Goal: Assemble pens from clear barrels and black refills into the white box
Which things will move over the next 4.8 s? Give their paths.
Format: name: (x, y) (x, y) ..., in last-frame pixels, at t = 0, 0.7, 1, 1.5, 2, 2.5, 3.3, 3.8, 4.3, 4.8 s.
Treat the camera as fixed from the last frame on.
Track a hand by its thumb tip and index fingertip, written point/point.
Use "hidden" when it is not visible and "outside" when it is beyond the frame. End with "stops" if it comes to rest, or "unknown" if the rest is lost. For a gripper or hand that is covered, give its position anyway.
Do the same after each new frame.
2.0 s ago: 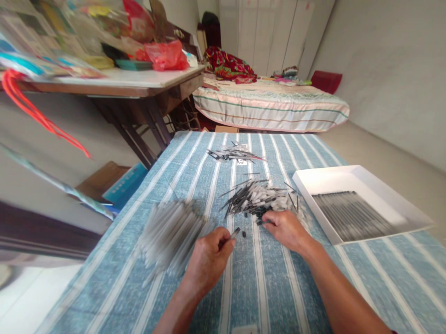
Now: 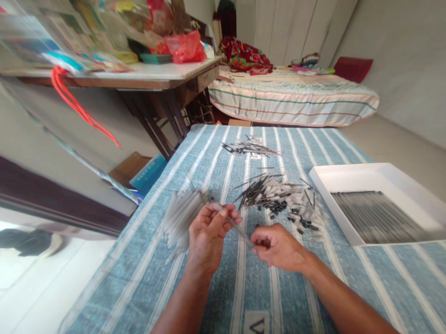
clear pen barrel: (230, 221) (232, 220) (232, 219) (242, 217) (270, 211) (346, 208) (344, 211) (346, 213) hidden hidden
clear pen cap: (250, 243) (250, 235) (249, 235) (260, 231) hidden hidden hidden hidden hidden hidden
left hand: (228, 210)/(223, 210) (231, 212)/(225, 211) (233, 212)/(227, 212) (241, 212)/(236, 213) (257, 218)/(253, 216) (257, 222)/(253, 221) (257, 224)/(252, 223) (257, 226)/(254, 227) (250, 224)/(249, 226) (220, 225)/(221, 227)
right hand: (257, 250)/(257, 253) (251, 240)/(255, 246) (252, 241)/(257, 247) (249, 231)/(252, 235) (287, 225)/(285, 232) (352, 209)/(350, 213) (345, 207)/(347, 215) (349, 207)/(352, 220) (293, 215)/(293, 218) (291, 217)/(291, 219)

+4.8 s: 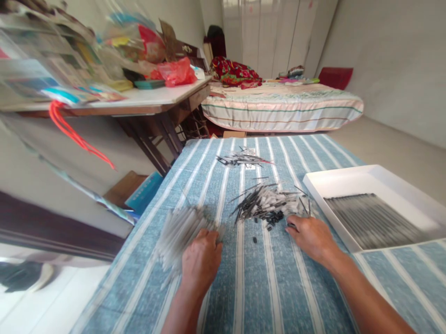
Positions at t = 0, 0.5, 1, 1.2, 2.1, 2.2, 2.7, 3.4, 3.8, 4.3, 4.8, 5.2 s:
clear pen barrel: hidden hidden (230, 238) (233, 242) (239, 252) (241, 249) (235, 245) (243, 256) stops
black pen refill: hidden hidden hidden (253, 222) (253, 229) (250, 234) hidden hidden hidden hidden hidden hidden
left hand: (218, 243)/(219, 244) (217, 240)/(219, 246) (237, 240)/(237, 239) (243, 243)/(241, 243) (250, 249)/(251, 250) (251, 248)/(251, 249) (238, 241)/(239, 235) (253, 253)/(254, 251) (255, 255)/(256, 255) stops
right hand: (289, 227)/(290, 229) (269, 219)/(265, 218) (266, 221)/(262, 220) (266, 222)/(261, 224) (262, 228)/(255, 228) (259, 234)/(250, 233) (257, 238)/(258, 243) (262, 234)/(259, 229) (260, 240)/(259, 239) (256, 241)/(261, 250) (255, 237)/(266, 251) (255, 235)/(266, 251)

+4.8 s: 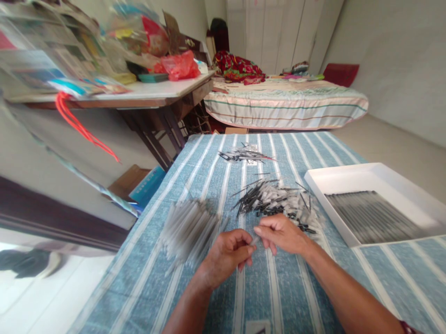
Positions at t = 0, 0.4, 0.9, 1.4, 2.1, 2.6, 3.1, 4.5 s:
clear pen barrel: (247, 248) (246, 248) (247, 248) (247, 248) (248, 237) (236, 241) (231, 231) (224, 225)
small black end plug: hidden hidden hidden hidden hidden (243, 214) (223, 206) (201, 210)
left hand: (256, 249)/(254, 248) (255, 247)/(253, 247) (256, 248)/(253, 248) (255, 249)/(253, 249) (251, 239)/(251, 249) (246, 228)/(241, 239) (235, 218)/(232, 225) (221, 218)/(220, 220)
right hand: (256, 229)/(266, 243) (255, 227)/(266, 243) (256, 226)/(268, 243) (255, 230)/(265, 240) (253, 226)/(263, 236) (288, 204)/(292, 210) (284, 212)/(282, 215) (253, 247)/(253, 248)

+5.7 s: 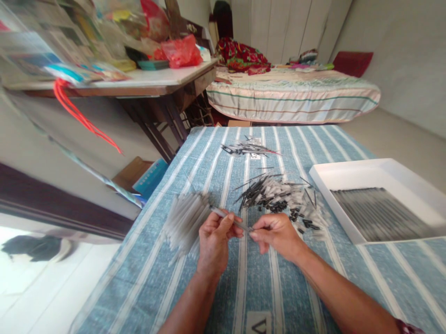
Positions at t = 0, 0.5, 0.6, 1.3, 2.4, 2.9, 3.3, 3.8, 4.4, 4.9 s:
clear pen barrel: (231, 221) (239, 216) (258, 208) (346, 207) hidden hidden hidden hidden hidden hidden
clear pen barrel: hidden hidden hidden hidden hidden (242, 221) (241, 223) (243, 225) (251, 227) (241, 224)
small black end plug: (210, 206) (225, 204) (243, 195) (329, 185) hidden hidden hidden hidden hidden hidden
black pen refill: hidden hidden hidden hidden hidden hidden (276, 199) (263, 214) (259, 222) hidden
left hand: (235, 215)/(233, 216) (249, 217)/(248, 219) (246, 216)/(244, 212) (237, 216)/(232, 212) (226, 220)/(223, 226) (242, 223)/(242, 227) (246, 225)/(249, 219) (250, 226)/(253, 221) (256, 231)/(260, 230) (245, 222)/(249, 222)
right hand: (250, 233)/(255, 237) (251, 229)/(253, 235) (271, 218)/(274, 225) (353, 209)/(355, 218) (291, 200)/(295, 209) (286, 205)/(282, 207) (284, 203)/(282, 207) (279, 210)/(277, 216) (264, 223)/(262, 226) (282, 209)/(277, 210)

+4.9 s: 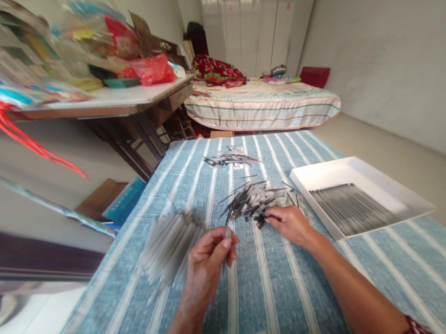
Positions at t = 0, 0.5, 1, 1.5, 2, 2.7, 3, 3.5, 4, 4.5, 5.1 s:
clear pen barrel: (226, 243) (232, 241) (238, 243) (242, 246) (241, 249) (239, 249) (243, 248) (245, 252) stops
small black end plug: hidden (257, 221) (254, 226) (249, 230) (248, 234) (245, 237) (249, 238) hidden hidden hidden hidden
left hand: (230, 240)/(234, 240) (236, 243)/(237, 229) (243, 245)/(246, 233) (246, 248)/(249, 236) (247, 248)/(250, 241) (244, 246)/(248, 244) (249, 250)/(252, 245) (253, 257)/(256, 256) (251, 257)/(254, 259) stops
right hand: (268, 219)/(264, 220) (264, 228)/(263, 234) (257, 228)/(253, 226) (253, 230)/(247, 229) (252, 234)/(248, 235) (248, 238)/(243, 239) (253, 242)/(250, 244) (252, 244)/(266, 258) (251, 245)/(266, 258) (250, 244)/(259, 253) (250, 241)/(263, 253)

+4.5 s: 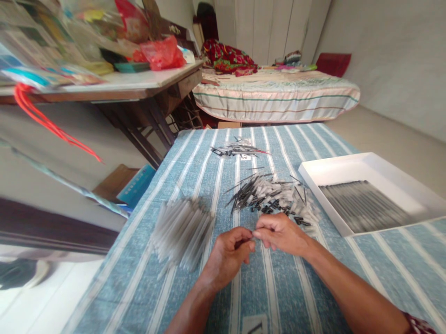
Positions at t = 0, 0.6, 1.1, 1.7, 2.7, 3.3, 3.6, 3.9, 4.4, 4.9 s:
clear pen barrel: (247, 239) (247, 240) (250, 238) (250, 230) (236, 232) (222, 219) (224, 220) (222, 220) (228, 226) (229, 226)
small black end plug: hidden hidden hidden hidden (226, 210) (205, 208) (205, 209) (200, 213) (201, 215) (203, 215)
clear pen cap: hidden hidden hidden hidden hidden hidden (303, 210) (275, 224) (260, 237) (254, 235)
left hand: (255, 245)/(256, 246) (255, 244)/(255, 245) (251, 240)/(255, 241) (250, 238)/(249, 244) (244, 232)/(240, 236) (233, 221)/(230, 215) (233, 221)/(231, 218) (229, 220)/(226, 219) (229, 222)/(227, 221) (230, 222)/(227, 222)
right hand: (254, 233)/(263, 242) (254, 229)/(267, 242) (251, 226)/(260, 241) (255, 220)/(266, 230) (240, 252)/(245, 256) (311, 212)/(305, 215) (311, 214)/(308, 216) (284, 229)/(286, 232) (266, 244)/(269, 246) (256, 239)/(257, 245)

